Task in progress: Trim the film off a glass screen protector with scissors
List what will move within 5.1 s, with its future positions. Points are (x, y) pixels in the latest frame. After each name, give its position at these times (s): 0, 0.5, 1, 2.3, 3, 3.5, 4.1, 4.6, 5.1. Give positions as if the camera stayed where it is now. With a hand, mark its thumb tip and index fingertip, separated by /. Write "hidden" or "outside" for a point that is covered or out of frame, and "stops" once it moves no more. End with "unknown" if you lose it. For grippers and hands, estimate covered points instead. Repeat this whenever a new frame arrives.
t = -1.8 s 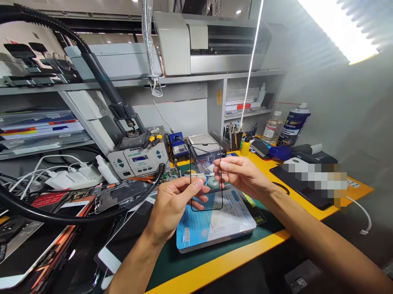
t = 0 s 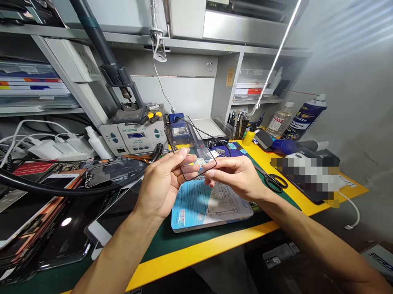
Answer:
black-edged glass screen protector: (190, 148) (190, 148) (191, 149) (188, 152) (191, 159) (192, 158) (192, 158) (187, 155) (184, 161)
clear plastic film: (190, 148) (190, 148) (192, 149) (188, 151) (195, 157) (196, 156) (197, 151) (200, 144) (211, 135)
left hand: (185, 151)/(188, 151) (184, 152)/(188, 151) (185, 153)/(188, 151) (205, 161)/(182, 139) (207, 165)/(189, 139) (207, 166)/(190, 140) (206, 168)/(191, 142) (206, 169)/(194, 142) (194, 160)/(183, 137)
right hand: (207, 176)/(202, 172) (207, 176)/(202, 172) (208, 175)/(202, 171) (210, 172)/(207, 171) (215, 173)/(215, 173) (217, 173)/(216, 174) (221, 166)/(221, 167) (228, 162)/(226, 159) (238, 143)/(235, 141)

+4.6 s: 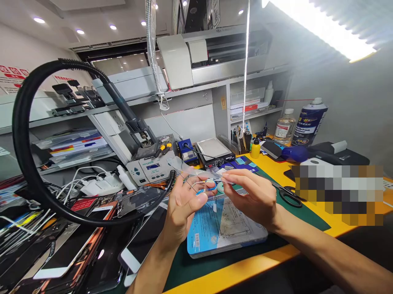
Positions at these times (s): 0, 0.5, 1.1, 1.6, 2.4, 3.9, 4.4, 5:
black-edged glass screen protector: (192, 181) (190, 187) (214, 215) (215, 218) (215, 222) stops
clear plastic film: (200, 171) (209, 161) (219, 159) (215, 166) (188, 188) (209, 182) (188, 187) (191, 191)
left hand: (206, 194)/(196, 169) (195, 187)/(187, 166) (201, 236)/(208, 201) (204, 240)/(199, 203) (193, 195)/(197, 197) (175, 187)/(177, 188) (164, 181)/(168, 180) (166, 186)/(172, 185)
right hand: (228, 183)/(223, 182) (233, 165)/(230, 163) (242, 161)/(236, 158) (238, 167)/(232, 165) (185, 192)/(189, 196) (236, 161)/(254, 171) outside (157, 276)/(179, 282)

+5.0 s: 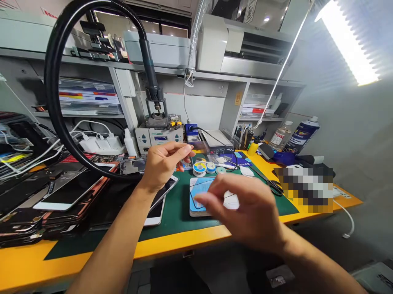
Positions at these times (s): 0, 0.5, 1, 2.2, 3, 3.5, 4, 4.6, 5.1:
clear plastic film: (210, 157) (215, 159) (211, 156) (213, 161) (215, 163) (213, 160) (197, 145) (192, 148) (200, 162)
left hand: (192, 147)/(193, 150) (200, 154)/(202, 159) (193, 149)/(193, 152) (200, 157)/(203, 162) (191, 150)/(193, 154) (191, 150)/(192, 156) (184, 138)/(190, 140) (170, 137)/(170, 134) (190, 149)/(191, 152)
right hand: (191, 199)/(204, 209) (203, 150)/(204, 155) (225, 147)/(226, 151) (206, 154)/(209, 159) (242, 174)/(250, 180) (239, 156)/(244, 166) (218, 149)/(217, 159) (214, 147)/(218, 163) (214, 163)/(205, 157)

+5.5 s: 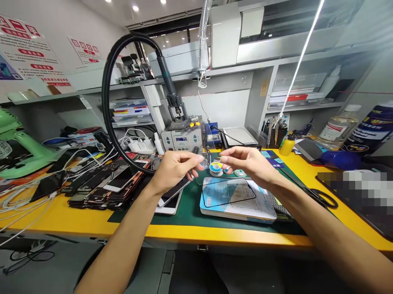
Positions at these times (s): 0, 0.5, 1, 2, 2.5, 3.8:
black-edged glass screen protector: (228, 193) (228, 193) (226, 191) (192, 152) (208, 155) (203, 134)
clear plastic film: (211, 162) (236, 147) (254, 158) (246, 156) hidden hidden
left hand: (203, 158)/(205, 164) (208, 166)/(201, 175) (219, 201)/(210, 184) (192, 164)/(191, 162) (200, 165)/(200, 165) (203, 127)/(203, 130)
right hand: (221, 159)/(219, 160) (247, 143)/(248, 145) (269, 164)/(273, 162) (263, 167)/(260, 166) (228, 158)/(222, 154) (226, 162)/(222, 158)

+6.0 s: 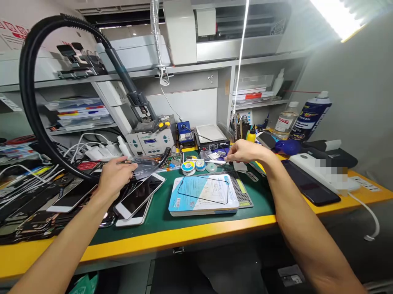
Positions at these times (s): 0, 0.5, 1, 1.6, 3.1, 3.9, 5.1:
clear plastic film: (215, 153) (211, 158) (198, 148) (205, 167) (177, 156) hidden hidden
left hand: (137, 166)/(137, 161) (131, 160)/(120, 152) (146, 177)/(142, 176) (159, 164)/(161, 157) (151, 153)/(154, 154) (148, 200)/(145, 185) (142, 200)/(136, 201)
right hand: (224, 161)/(233, 163) (210, 167)/(214, 159) (218, 134)/(209, 154) (207, 146)/(197, 166) (198, 146)/(204, 148) (206, 135)/(208, 145) (191, 149)/(198, 160)

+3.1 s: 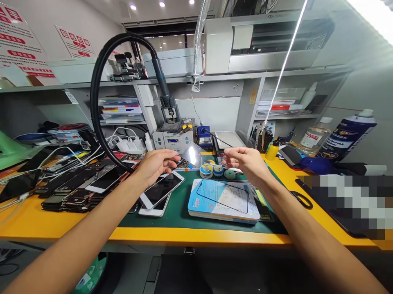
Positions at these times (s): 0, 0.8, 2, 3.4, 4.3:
clear plastic film: (200, 158) hidden hidden (172, 140) (191, 144)
left hand: (177, 151)/(178, 153) (170, 195)/(167, 180) (165, 193)/(159, 194) (151, 148)/(177, 150) (185, 139)/(187, 140)
right hand: (223, 151)/(227, 154) (231, 141)/(232, 152) (217, 153)/(221, 164) (217, 166)/(219, 172) (227, 206)/(221, 181)

